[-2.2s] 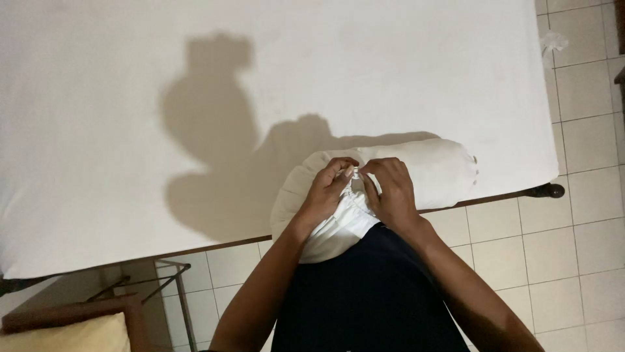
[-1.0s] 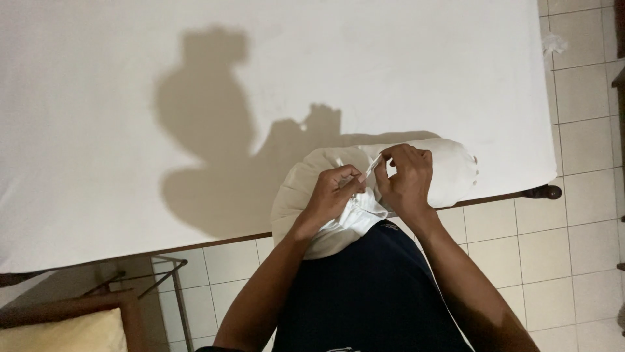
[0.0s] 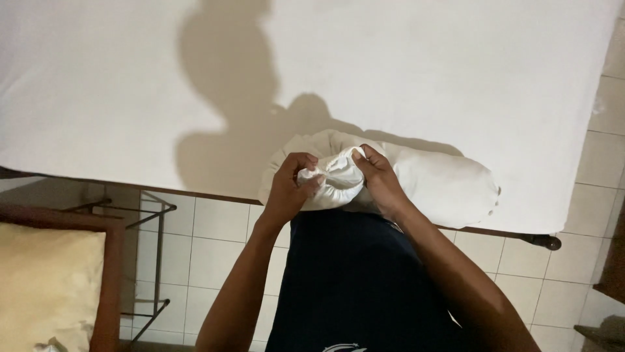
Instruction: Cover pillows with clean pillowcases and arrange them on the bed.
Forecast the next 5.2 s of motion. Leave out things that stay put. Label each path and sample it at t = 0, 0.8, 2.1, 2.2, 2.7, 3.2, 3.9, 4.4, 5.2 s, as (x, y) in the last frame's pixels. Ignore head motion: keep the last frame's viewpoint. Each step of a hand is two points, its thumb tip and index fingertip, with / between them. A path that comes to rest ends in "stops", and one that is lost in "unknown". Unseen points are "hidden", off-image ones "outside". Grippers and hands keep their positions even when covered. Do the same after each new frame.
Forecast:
white bolster pillow: (391, 179) (318, 166) (319, 173) (324, 181) (344, 193) (267, 165) (282, 182) (297, 182) (371, 208)
left hand: (320, 179)/(312, 169) (185, 168)/(168, 161) (204, 158)/(202, 163) (216, 159)/(218, 160) (191, 163)/(162, 153) (192, 151)/(179, 142) (209, 181)/(204, 188) (229, 184)/(223, 174) (258, 183)/(255, 183)
right hand: (354, 152)/(343, 157) (307, 189)/(308, 189) (475, 210)/(470, 217) (490, 210)/(485, 216) (485, 199)/(492, 205) (328, 140)/(326, 136) (239, 155)/(236, 146) (240, 162)/(237, 157) (548, 264)/(542, 263)

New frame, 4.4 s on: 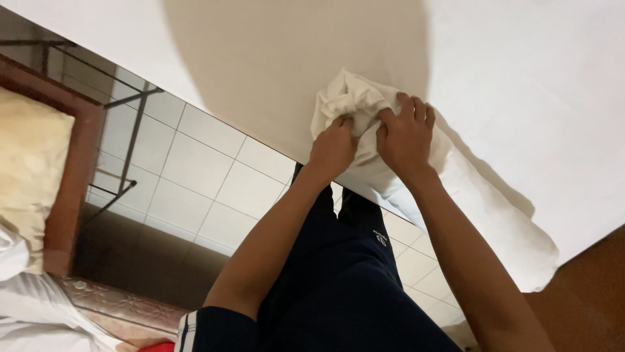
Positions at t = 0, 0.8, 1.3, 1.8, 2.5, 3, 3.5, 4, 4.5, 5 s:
white bolster pillow: (444, 191) (495, 243) (473, 261) (464, 258) (480, 288) (490, 267) (512, 271) (485, 247) (475, 255) (503, 268)
left hand: (352, 139)/(347, 122) (374, 148)/(368, 145) (286, 155)/(282, 155) (271, 141)/(272, 137) (311, 146)/(301, 152) (349, 156)/(331, 146) (315, 129)/(299, 134) (312, 126)/(302, 136) (275, 88)/(267, 80) (366, 153)/(351, 147)
right hand: (385, 126)/(382, 117) (570, 337)/(559, 329) (571, 312)/(555, 316) (587, 312)/(573, 297) (573, 333)/(566, 324) (572, 318)/(559, 322) outside/(617, 316) (584, 301)/(574, 306) (597, 330)/(591, 332) (565, 299)/(577, 297)

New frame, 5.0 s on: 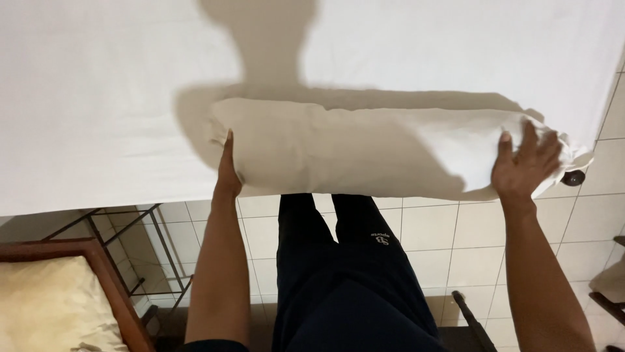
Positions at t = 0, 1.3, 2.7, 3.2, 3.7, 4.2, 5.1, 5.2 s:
white bolster pillow: (381, 152) (262, 276) stops
stained yellow pillow: (54, 305) (54, 305) (54, 305) (54, 305) (67, 338) (57, 346) (14, 309) (8, 306)
left hand: (229, 135)/(236, 136) (269, 264)/(271, 263) outside outside outside outside outside outside
right hand: (507, 134)/(528, 123) (297, 182)/(291, 159) (208, 215)/(211, 211) (94, 326)/(96, 314) (26, 335)/(14, 305) outside (80, 328)/(89, 310) (109, 313)/(118, 299)

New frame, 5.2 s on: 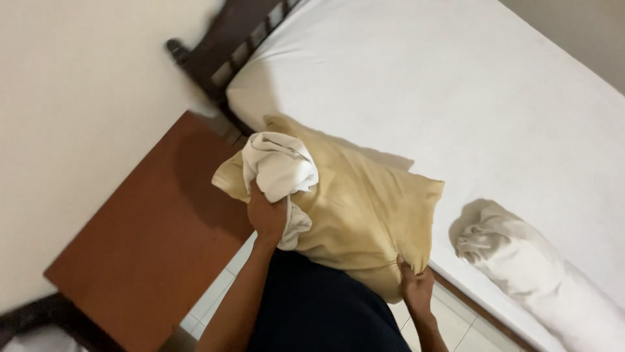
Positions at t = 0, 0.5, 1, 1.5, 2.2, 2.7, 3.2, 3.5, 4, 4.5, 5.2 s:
stained yellow pillow: (347, 203) (455, 166) (431, 158) (426, 137) stops
white pillowcase: (280, 171) (396, 107) (413, 141) (510, 177) (463, 218) (448, 203) (428, 196) (468, 201) (430, 185) (429, 207) (402, 42)
left hand: (269, 179)/(236, 173) (389, 123)/(375, 94) (395, 151)/(399, 126) (468, 191)/(471, 158) (428, 195)/(431, 188) (412, 178)/(407, 168) (381, 151)/(385, 148) (416, 169)/(413, 159) (385, 118)/(384, 120) (345, 191)/(347, 179) outside
right hand: (403, 262)/(399, 259) (486, 252)/(493, 251) (427, 241)/(430, 247) (555, 211)/(530, 184) (493, 220)/(475, 200) (467, 230)/(478, 236) (467, 230)/(478, 234) (528, 212)/(530, 212) (491, 234)/(495, 226) (529, 227)/(517, 216) (485, 18)/outside

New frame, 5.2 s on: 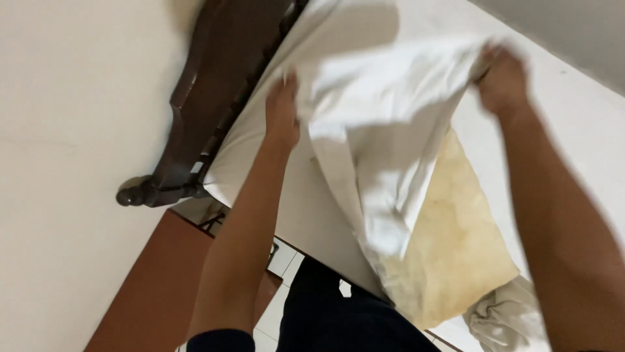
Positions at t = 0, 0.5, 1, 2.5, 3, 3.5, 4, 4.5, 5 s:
stained yellow pillow: (444, 230) (444, 230) (444, 230) (444, 230) (412, 240) (425, 256) (442, 271) (428, 281) (423, 313)
white pillowcase: (386, 127) (367, 46) (351, 105) (344, 127) (369, 134) (388, 180) (368, 190) (339, 192) (355, 178)
left hand: (291, 77)/(289, 77) (303, 93)/(298, 95) (305, 127)/(304, 126) (321, 216)/(323, 204) (323, 217)/(324, 218) (335, 253)/(332, 246) (334, 292)/(314, 262) (352, 271)/(354, 231) (345, 236)/(326, 199)
right hand: (476, 77)/(486, 54) (514, 28)/(506, 21) (442, 101)/(442, 90) (436, 162)/(433, 164) (468, 201)/(467, 188) (494, 192)/(513, 187) (416, 226)/(447, 218) (362, 303)/(375, 245) (367, 291)/(390, 258)

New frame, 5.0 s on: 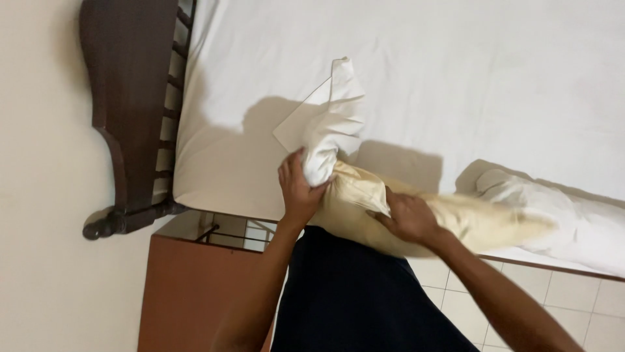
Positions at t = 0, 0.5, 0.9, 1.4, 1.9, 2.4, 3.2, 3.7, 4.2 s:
stained yellow pillow: (425, 217) (414, 241) (418, 224) (419, 224) (417, 237) (447, 243) (547, 227) (488, 223) (515, 228)
white pillowcase: (324, 125) (363, 122) (361, 120) (356, 124) (363, 126) (370, 127) (446, 103) (394, 139) (425, 141)
left hand: (335, 178)/(307, 153) (391, 164)/(390, 159) (372, 171)/(374, 168) (366, 171)/(363, 155) (405, 184)/(408, 182) (341, 170)/(346, 152) (398, 168)/(393, 177) (386, 214)/(379, 211) (407, 213)/(400, 208)
right hand: (372, 217)/(381, 184) (388, 230)/(403, 181) (367, 202)/(385, 168) (367, 202)/(381, 175) (364, 195)/(370, 195) (407, 206)/(449, 175) (596, 178)/(587, 183) (459, 183)/(476, 165) (435, 213)/(433, 192)

